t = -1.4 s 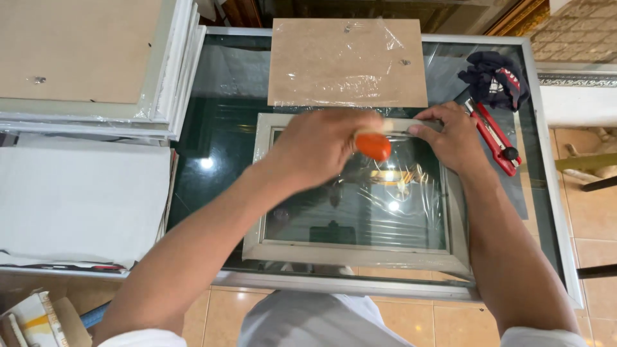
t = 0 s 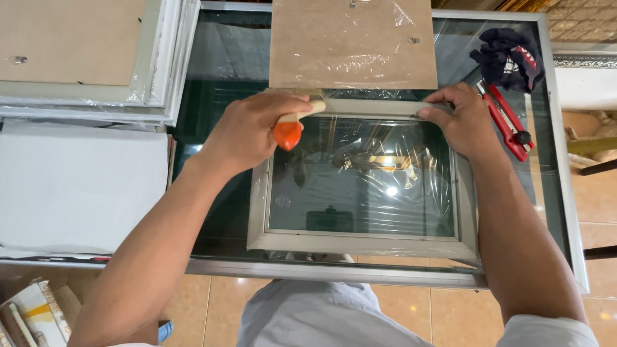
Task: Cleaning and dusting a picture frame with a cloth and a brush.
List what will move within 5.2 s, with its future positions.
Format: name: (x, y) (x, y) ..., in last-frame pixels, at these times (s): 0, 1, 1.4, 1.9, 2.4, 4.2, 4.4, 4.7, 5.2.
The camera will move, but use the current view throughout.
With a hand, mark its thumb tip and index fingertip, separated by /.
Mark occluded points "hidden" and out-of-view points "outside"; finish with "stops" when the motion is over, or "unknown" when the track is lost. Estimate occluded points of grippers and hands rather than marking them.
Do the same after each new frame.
paintbrush with orange-tipped wooden handle: (290, 116) (307, 279) (327, 158) (365, 137) (406, 144) (525, 206) (529, 204) (524, 198) (549, 216)
white paper sheet with blue and black print: (82, 189) (82, 189) (82, 189) (82, 189) (82, 189) hidden (75, 193) (47, 189) (48, 160)
left hand: (296, 127)/(310, 113) (318, 282)/(314, 270) (334, 165)/(344, 156) (374, 147)/(386, 133) (420, 156)/(414, 143) unknown
right hand: (423, 115)/(427, 108) (424, 115)/(428, 108) (424, 117)/(429, 109) (423, 115)/(428, 105) (432, 109)/(431, 106) (546, 223)/(551, 214) (535, 212)/(555, 204) (534, 214)/(555, 206) outside

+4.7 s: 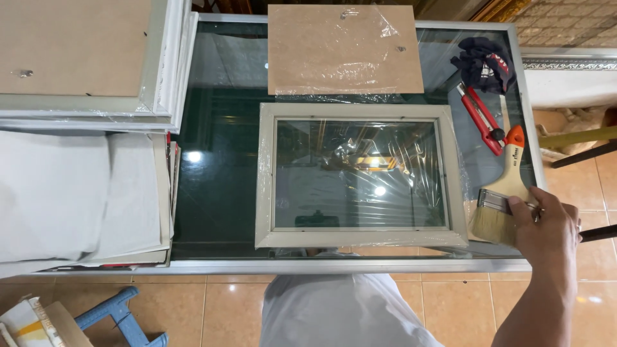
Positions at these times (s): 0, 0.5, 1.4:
paintbrush with orange-tipped wooden handle: (505, 188) (524, 191) (524, 191)
white paper sheet with blue and black print: (46, 198) (49, 168) (288, 192)
left hand: (7, 200)/(32, 199) (53, 188)/(73, 187) (216, 183)/(229, 181)
right hand: (515, 202)/(533, 194) (422, 340)/(414, 325) (368, 191)/(361, 164)

